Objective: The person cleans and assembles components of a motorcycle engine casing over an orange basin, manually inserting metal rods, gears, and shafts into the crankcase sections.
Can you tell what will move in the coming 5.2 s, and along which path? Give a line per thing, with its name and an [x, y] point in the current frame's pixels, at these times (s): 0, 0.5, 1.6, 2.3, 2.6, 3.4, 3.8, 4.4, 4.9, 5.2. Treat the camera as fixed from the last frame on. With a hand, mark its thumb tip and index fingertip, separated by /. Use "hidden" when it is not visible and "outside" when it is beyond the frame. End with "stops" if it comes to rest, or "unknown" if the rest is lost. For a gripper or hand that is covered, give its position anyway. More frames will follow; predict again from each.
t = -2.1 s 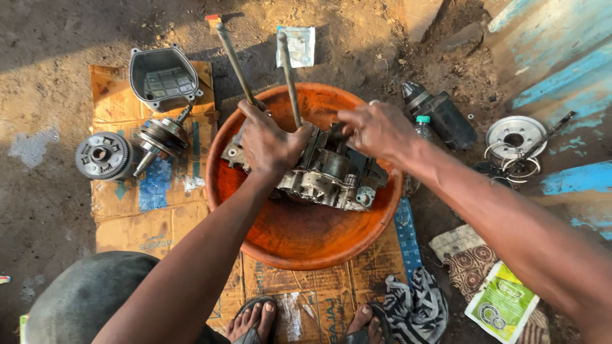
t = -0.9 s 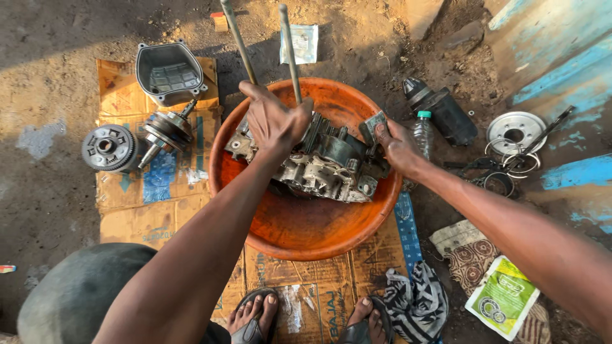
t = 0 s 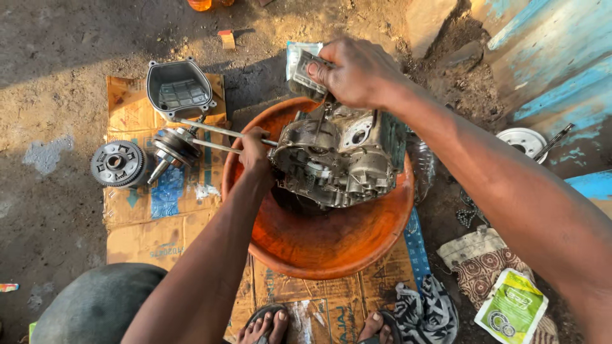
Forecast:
metal engine crankcase with long studs: [339, 156] [330, 156] [348, 163] [341, 169] [345, 170] [384, 152] [384, 164] [380, 160] stops
small scrubbing brush: [310, 75] [304, 74] hidden hidden hidden [415, 72] [392, 98] [381, 111] [389, 115] [380, 122]
left hand: [261, 126]/[264, 132] [294, 140]/[295, 128] [325, 194]/[305, 124] [321, 203]/[297, 133] [323, 200]/[303, 131] [395, 183]/[367, 87] [385, 172]/[375, 84] [381, 152]/[386, 105] [371, 155]/[386, 90] [384, 144]/[388, 96]
right hand: [305, 69]/[334, 85] [304, 66]/[329, 86] [315, 134]/[313, 138] [315, 140]/[314, 138] [323, 144]/[321, 141] [416, 80]/[413, 64] [388, 107]/[381, 93] [375, 127]/[381, 107] [384, 129]/[386, 114] [392, 128]/[380, 118]

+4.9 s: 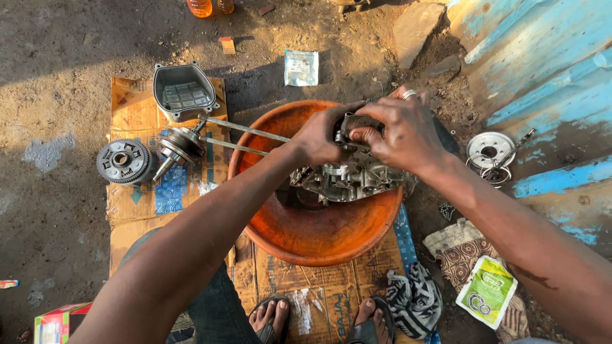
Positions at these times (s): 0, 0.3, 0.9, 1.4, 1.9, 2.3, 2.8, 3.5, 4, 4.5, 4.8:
metal engine crankcase with long studs: [352, 162] [353, 162] [358, 155] [362, 155] [363, 157] [362, 154] [360, 156] [363, 159] [361, 152] stops
small scrubbing brush: [362, 125] [355, 131] [394, 133] [391, 135] [395, 135] [393, 122] [377, 122] [393, 115] [376, 117] [400, 104] [397, 88]
left hand: [348, 160]/[360, 104] [359, 150]/[361, 109] [343, 148]/[353, 101] [370, 153]/[370, 92] [364, 151]/[370, 89] [367, 149]/[382, 86] [389, 156]/[372, 78] [395, 161]/[378, 88] [385, 153]/[374, 88] [380, 152]/[368, 86] [386, 153]/[378, 86]
right hand: [358, 137]/[360, 124] [365, 136]/[355, 127] [403, 132]/[390, 125] [397, 135]/[383, 133] [406, 132]/[388, 122] [400, 125]/[395, 110] [389, 120]/[383, 110] [394, 108]/[389, 95] [391, 116]/[385, 108] [380, 101]/[381, 92] [398, 94]/[392, 80]

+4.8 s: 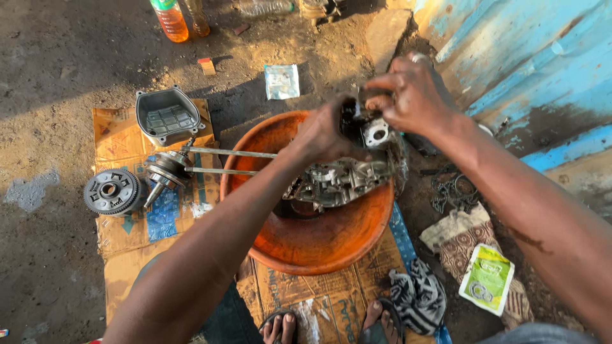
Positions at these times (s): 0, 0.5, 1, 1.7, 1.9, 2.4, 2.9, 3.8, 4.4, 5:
metal engine crankcase with long studs: [346, 162] [331, 162] [322, 163] [324, 163] [323, 163] [325, 160] [319, 156] [315, 153] [313, 150] [312, 149]
small scrubbing brush: [373, 98] [377, 103] [380, 108] [355, 124] [355, 131] [362, 125] [370, 119] [366, 121] [367, 138] [364, 158]
left hand: [370, 161]/[355, 98] [356, 152]/[337, 95] [345, 150]/[333, 85] [349, 148]/[332, 80] [350, 147]/[335, 81] [346, 151]/[336, 83] [338, 145]/[325, 82] [324, 140]/[314, 81] [318, 134]/[309, 77] [312, 137]/[312, 81]
right hand: [374, 104]/[367, 91] [367, 115]/[369, 103] [367, 111]/[370, 107] [360, 123]/[348, 118] [365, 126]/[350, 124] [363, 120]/[356, 120] [360, 128]/[362, 121] [356, 135]/[360, 128] [362, 135]/[379, 129] [360, 169]/[365, 163]

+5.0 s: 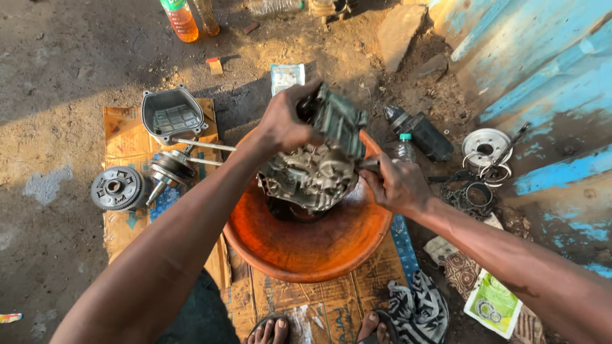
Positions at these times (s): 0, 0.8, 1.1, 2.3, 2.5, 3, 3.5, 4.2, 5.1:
metal engine crankcase with long studs: [314, 155] [323, 155] [317, 159] [314, 165] stops
small scrubbing brush: [369, 165] hidden hidden [363, 138] [358, 147] [384, 126] [370, 149] [371, 144] [370, 170]
left hand: [312, 143]/[316, 85] [346, 142]/[337, 82] [331, 141]/[331, 79] [343, 169]/[334, 93] [341, 173]/[339, 100] [340, 174]/[339, 102] [339, 174]/[335, 103] stops
right hand: [364, 177]/[370, 170] [266, 194]/[274, 188] [285, 235]/[299, 237] [350, 145]/[350, 135] [350, 150]/[349, 140] [371, 128]/[373, 126] [376, 159]/[366, 148] [374, 156]/[368, 141] [366, 177]/[367, 171]

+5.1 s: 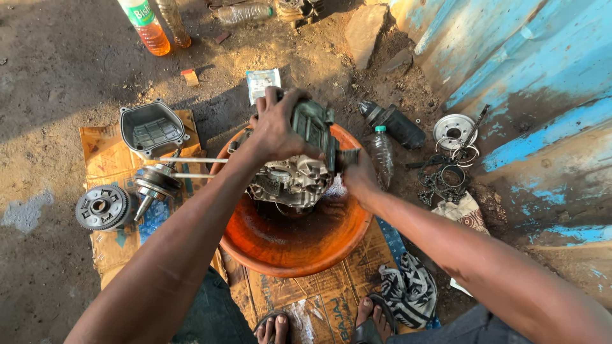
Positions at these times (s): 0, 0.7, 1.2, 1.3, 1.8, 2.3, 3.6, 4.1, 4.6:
metal engine crankcase with long studs: [292, 161] [292, 160] [290, 155] [291, 155] [287, 157] [289, 155] [257, 120] [266, 114] [265, 112]
small scrubbing brush: [347, 158] [348, 152] [339, 178] [333, 187] hidden hidden hidden hidden hidden
left hand: [318, 160]/[304, 95] [318, 157]/[304, 95] [318, 144]/[295, 85] [319, 145]/[298, 86] [312, 148]/[298, 85] [293, 127]/[294, 88] [193, 134]/[180, 96] [199, 135]/[185, 90] [226, 127]/[191, 60]
right hand: [345, 165]/[345, 159] [346, 154]/[342, 155] [337, 183]/[332, 183] [334, 190]/[330, 188] [333, 179]/[324, 183] [338, 164]/[326, 177] [348, 83]/[338, 93] [349, 85]/[369, 100] [351, 83]/[355, 98]

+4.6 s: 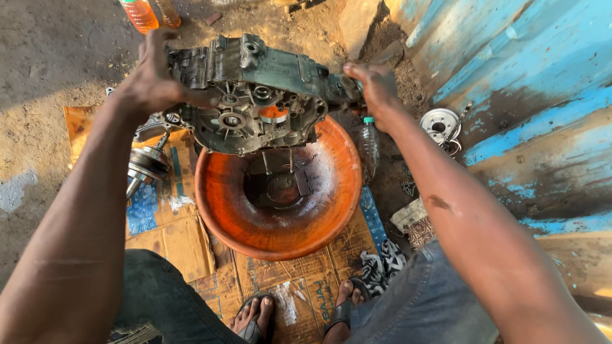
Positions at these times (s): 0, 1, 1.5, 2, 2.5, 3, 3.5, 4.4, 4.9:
metal engine crankcase with long studs: [256, 96] [260, 106] [262, 110] [261, 109] [259, 107] [242, 107] [247, 111] stops
small scrubbing brush: hidden hidden hidden hidden [299, 182] [305, 90] [296, 89] [338, 76] [342, 94]
left hand: [216, 109]/[180, 37] [268, 116]/[234, 37] [266, 121]/[232, 41] unknown
right hand: [345, 67]/[349, 83] [260, 183]/[261, 180] [259, 180]/[257, 179] [260, 193]/[261, 191] [311, 187]/[306, 172] [300, 88]/[303, 70] [302, 88]/[303, 84] [328, 87]/[342, 90] [331, 102]/[350, 95]

